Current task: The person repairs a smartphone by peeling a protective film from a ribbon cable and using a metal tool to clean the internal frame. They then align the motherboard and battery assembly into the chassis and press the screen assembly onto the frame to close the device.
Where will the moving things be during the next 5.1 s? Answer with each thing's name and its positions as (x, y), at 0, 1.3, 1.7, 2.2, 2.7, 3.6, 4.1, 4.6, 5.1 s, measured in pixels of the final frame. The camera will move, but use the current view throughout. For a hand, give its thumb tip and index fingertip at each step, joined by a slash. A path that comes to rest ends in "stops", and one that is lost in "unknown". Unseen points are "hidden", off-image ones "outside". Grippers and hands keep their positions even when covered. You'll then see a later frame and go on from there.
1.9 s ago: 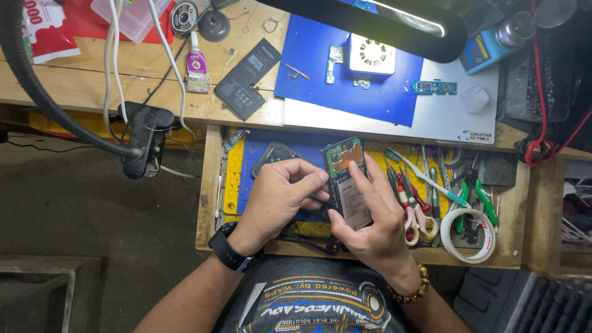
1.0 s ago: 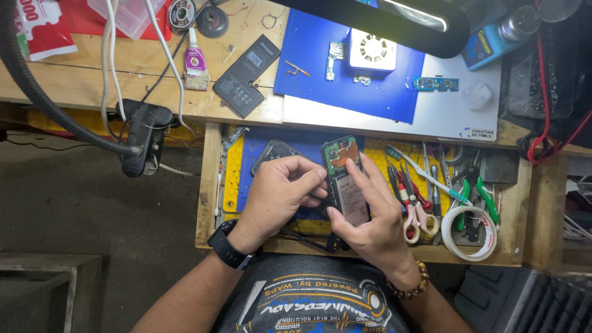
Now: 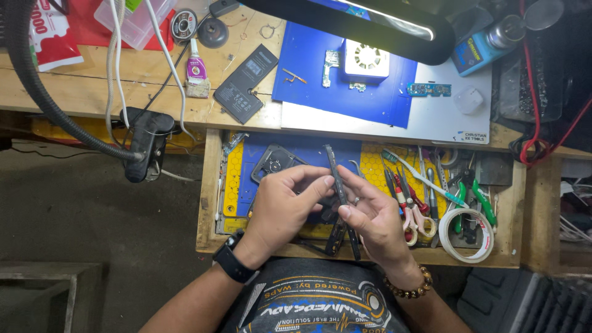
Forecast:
opened smartphone screen and motherboard assembly: (342, 201) (339, 143) (332, 144) (333, 142) (334, 142) (334, 145) (329, 147) stops
left hand: (328, 181)/(333, 175) (295, 150)/(321, 133) (306, 148)/(315, 136) (304, 148)/(318, 135) (303, 149)/(319, 134) (309, 157)/(331, 144) (302, 157)/(318, 145) (304, 160)/(316, 147) (302, 160)/(313, 148)
right hand: (343, 209)/(338, 169) (374, 165)/(387, 137) (348, 157)/(357, 142) (345, 147)/(354, 140) (347, 149)/(354, 142) (346, 155)/(348, 145) (350, 163)/(343, 150) (348, 165)/(340, 151) (342, 163)/(339, 154)

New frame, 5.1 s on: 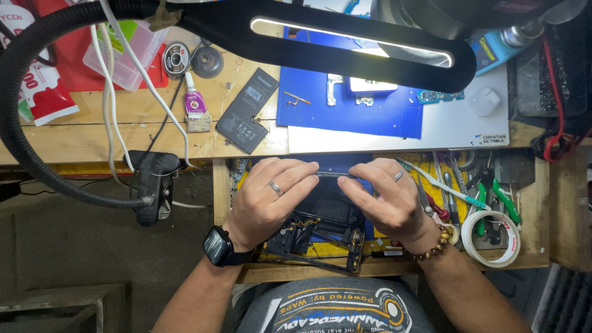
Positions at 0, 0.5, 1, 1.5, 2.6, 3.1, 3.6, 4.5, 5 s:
left hand: (304, 187)/(313, 175) (301, 184)/(307, 173) (303, 185)/(310, 173) (312, 185)/(322, 173) (313, 186)/(332, 173) (313, 183)/(336, 173) (317, 182)/(339, 174) (319, 184)/(325, 181) (318, 183)/(323, 179)
right hand: (346, 185)/(341, 178) (347, 182)/(342, 176) (347, 181)/(341, 173) (350, 184)/(342, 175) (347, 178)/(348, 171) (350, 178)/(350, 171) (352, 179)/(353, 171) (349, 174)/(351, 165) (350, 174)/(359, 170)

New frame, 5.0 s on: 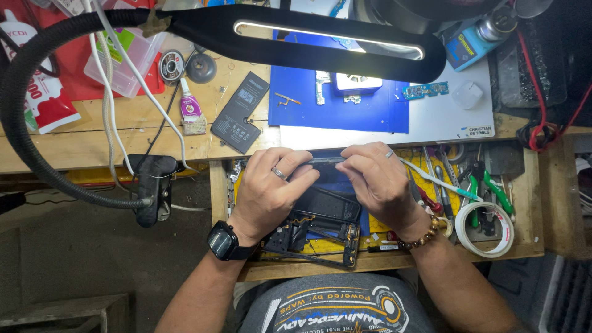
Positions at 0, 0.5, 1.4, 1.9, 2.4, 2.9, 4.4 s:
right hand: (339, 165)/(346, 161) (344, 172)/(336, 164) (341, 176)/(331, 168) (342, 178)/(338, 169) (343, 178)/(339, 169) (339, 174)/(345, 168) (338, 177)/(333, 168)

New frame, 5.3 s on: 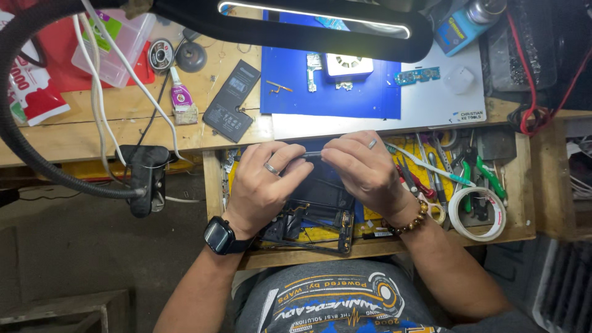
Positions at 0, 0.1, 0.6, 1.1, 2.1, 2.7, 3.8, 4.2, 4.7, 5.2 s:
opened smartphone screen and motherboard assembly: (313, 154) (312, 158) (289, 173) (302, 153) (291, 151) (283, 152) stops
left hand: (301, 168)/(307, 163) (293, 174)/(303, 162) (270, 195)/(274, 169) (275, 162)/(276, 150) (263, 158)/(267, 142) (259, 207)/(266, 195) (272, 207)/(267, 205) (274, 204)/(267, 203) (274, 204)/(269, 201) (278, 214)/(275, 208)
right hand: (329, 160)/(325, 151) (327, 163)/(326, 154) (331, 204)/(318, 192) (325, 155)/(327, 153) (332, 176)/(329, 171) (289, 212)/(291, 199) (284, 205)/(293, 206) (287, 207)/(291, 201) (313, 198)/(308, 195) (318, 206)/(312, 202)

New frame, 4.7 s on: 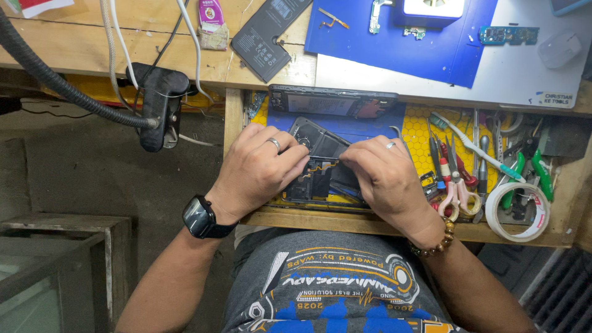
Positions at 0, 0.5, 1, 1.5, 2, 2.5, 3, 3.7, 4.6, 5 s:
black phone midframe with ribbon cable: (331, 182) (335, 196) (340, 194) (322, 189) (320, 192) (325, 198) (326, 198) (327, 198) (330, 190) (332, 187)
left hand: (306, 160)/(300, 155) (309, 172)/(306, 165) (271, 162)/(283, 117) (323, 204)/(314, 151) (322, 215)/(318, 153) (330, 222)/(323, 155) (330, 226)/(326, 158) (328, 212)/(328, 157) (333, 205)/(331, 151) (327, 199)/(337, 165)
right hand: (350, 162)/(346, 158) (353, 172)/(348, 166) (355, 175)/(349, 168) (340, 176)/(331, 169) (334, 177)/(334, 167) (331, 177)/(330, 171) (329, 177)/(331, 172) (348, 171)/(345, 169) (421, 185)/(421, 184) (451, 176)/(456, 169)

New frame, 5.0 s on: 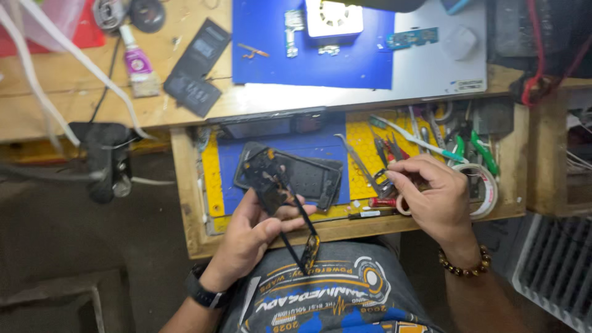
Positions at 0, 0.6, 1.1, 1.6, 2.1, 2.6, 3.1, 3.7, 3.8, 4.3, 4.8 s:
pink and cream handled scissors: (400, 162) (411, 180) (412, 176) (391, 184) stops
silver metal craft knife: (426, 142) (426, 142) (426, 142) (426, 142) (435, 157) (445, 173) (472, 192) (367, 181) (360, 180) (353, 192) (352, 193)
right hand: (393, 174)/(396, 167) (399, 189)/(422, 171) (412, 175)/(428, 169) (426, 173)/(427, 165) (435, 152)/(442, 147) (448, 166)/(459, 167) (470, 203)/(467, 197) (328, 192)/(332, 182) (325, 192)/(328, 182) (315, 196)/(314, 188) (315, 197)/(314, 188)

